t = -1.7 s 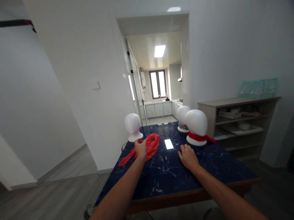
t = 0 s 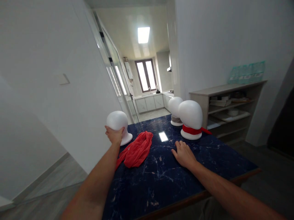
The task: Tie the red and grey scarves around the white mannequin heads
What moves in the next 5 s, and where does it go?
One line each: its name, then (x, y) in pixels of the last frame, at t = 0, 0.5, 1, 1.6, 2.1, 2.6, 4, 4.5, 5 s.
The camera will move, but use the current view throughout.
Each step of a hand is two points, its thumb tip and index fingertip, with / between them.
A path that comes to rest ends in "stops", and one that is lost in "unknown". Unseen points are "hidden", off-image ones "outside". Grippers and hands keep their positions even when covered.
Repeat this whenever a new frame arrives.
white mannequin head: (118, 125) (141, 123) (165, 138) (164, 139) stops
red scarf: (138, 149) (138, 149) (138, 149) (138, 149) (138, 149) (137, 151) (120, 157) outside (197, 190)
left hand: (124, 128)/(104, 126) (142, 130)/(124, 122) (170, 153)/(150, 140) (168, 159)/(154, 147) (144, 152)/(139, 147) (133, 151)/(129, 147) (113, 134)/(120, 125) (181, 144)/(186, 124) (200, 130)/(213, 108)
right hand: (173, 149)/(176, 147) (174, 145)/(175, 138) (176, 147)/(176, 134) (172, 159)/(168, 142) (169, 161)/(168, 144) (169, 160)/(168, 143) (190, 161)/(189, 155) unknown

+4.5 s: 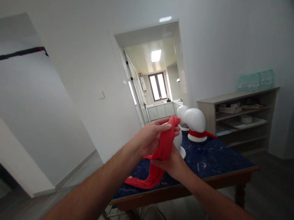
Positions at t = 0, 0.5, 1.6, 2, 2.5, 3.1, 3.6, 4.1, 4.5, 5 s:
red scarf: (163, 150) (173, 146) (172, 146) (184, 123) (184, 123) (184, 152) (185, 155) (181, 161) (170, 160) (170, 158)
left hand: (173, 126)/(177, 119) (177, 119)/(185, 111) (187, 106)/(188, 97) (153, 115)/(157, 103) (156, 124)/(156, 120) (164, 150)/(167, 153) (170, 157)/(174, 152) (172, 157)/(175, 155) (174, 157)/(175, 153) (175, 158)/(175, 152)

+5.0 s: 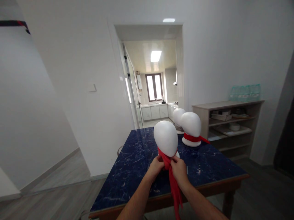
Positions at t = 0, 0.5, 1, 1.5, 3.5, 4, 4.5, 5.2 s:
white mannequin head: (166, 141) (166, 141) (166, 141) (166, 141) (170, 139) (170, 139) (170, 139) (232, 129)
red scarf: (170, 166) (170, 161) (168, 161) (169, 162) (178, 158) (176, 155) (171, 155) (223, 146)
left hand: (170, 164)/(170, 156) (170, 163)/(169, 158) (168, 161)/(167, 158) (170, 161)/(167, 155) (174, 166)/(164, 145) (173, 167)/(164, 146) (171, 167)/(164, 148) (166, 160)/(169, 157)
right hand: (171, 159)/(167, 159) (169, 161)/(167, 159) (172, 160)/(173, 154) (173, 160)/(173, 153) (187, 158)/(182, 158) (198, 152)/(196, 152) (169, 153)/(173, 142) (224, 144)/(235, 136)

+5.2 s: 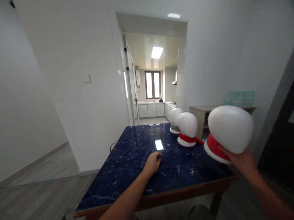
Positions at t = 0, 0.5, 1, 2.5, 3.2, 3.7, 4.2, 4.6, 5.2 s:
white mannequin head: (228, 133) (207, 140) (206, 142) stops
red scarf: (217, 149) (201, 154) (204, 158) stops
left hand: (160, 160)/(163, 156) (160, 154)/(157, 163) (148, 150)/(149, 149) (164, 156)/(165, 151) (163, 155)/(165, 152) (163, 155)/(165, 151) (163, 155)/(165, 151) (163, 154)/(165, 151) (160, 151)/(164, 151)
right hand: (219, 147)/(229, 140) (204, 152)/(212, 146) (217, 163)/(226, 156) (153, 160)/(149, 152) (153, 159)/(149, 153) (153, 160)/(149, 152) (154, 160)/(149, 153) (153, 159)/(149, 153) (155, 160)/(150, 157)

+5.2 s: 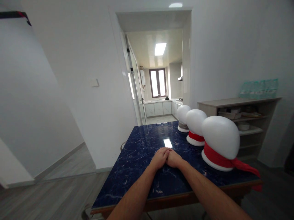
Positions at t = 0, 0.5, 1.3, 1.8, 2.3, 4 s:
white mannequin head: (221, 141) (221, 141) (212, 144) (164, 130) (160, 131) (161, 131)
red scarf: (220, 159) (220, 159) (213, 164) (170, 146) (162, 146) (172, 164)
left hand: (169, 151)/(173, 151) (167, 148)/(170, 151) (164, 147)/(168, 150) (148, 143)/(150, 141) (159, 149)/(157, 144) (160, 150)/(152, 140)
right hand: (164, 159)/(159, 156) (203, 121)/(211, 110) (200, 130)/(209, 118) (155, 122)/(162, 112) (150, 123)/(158, 116) (193, 180)/(189, 178)

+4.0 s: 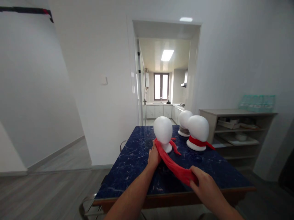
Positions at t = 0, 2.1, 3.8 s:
white mannequin head: (163, 133) (163, 133) (137, 123)
red scarf: (172, 165) (176, 172) (176, 172)
left hand: (161, 151)/(154, 141) (168, 147)/(159, 139) (138, 133)/(130, 133)
right hand: (193, 180)/(189, 178) (188, 147)/(189, 151) (186, 148)/(188, 153)

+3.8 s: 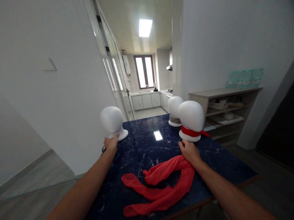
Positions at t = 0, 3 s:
white mannequin head with dark red scarf: (191, 120) (152, 128)
left hand: (118, 134)/(107, 136) (150, 158)/(146, 145)
right hand: (180, 142)/(182, 148) (154, 147)/(154, 139)

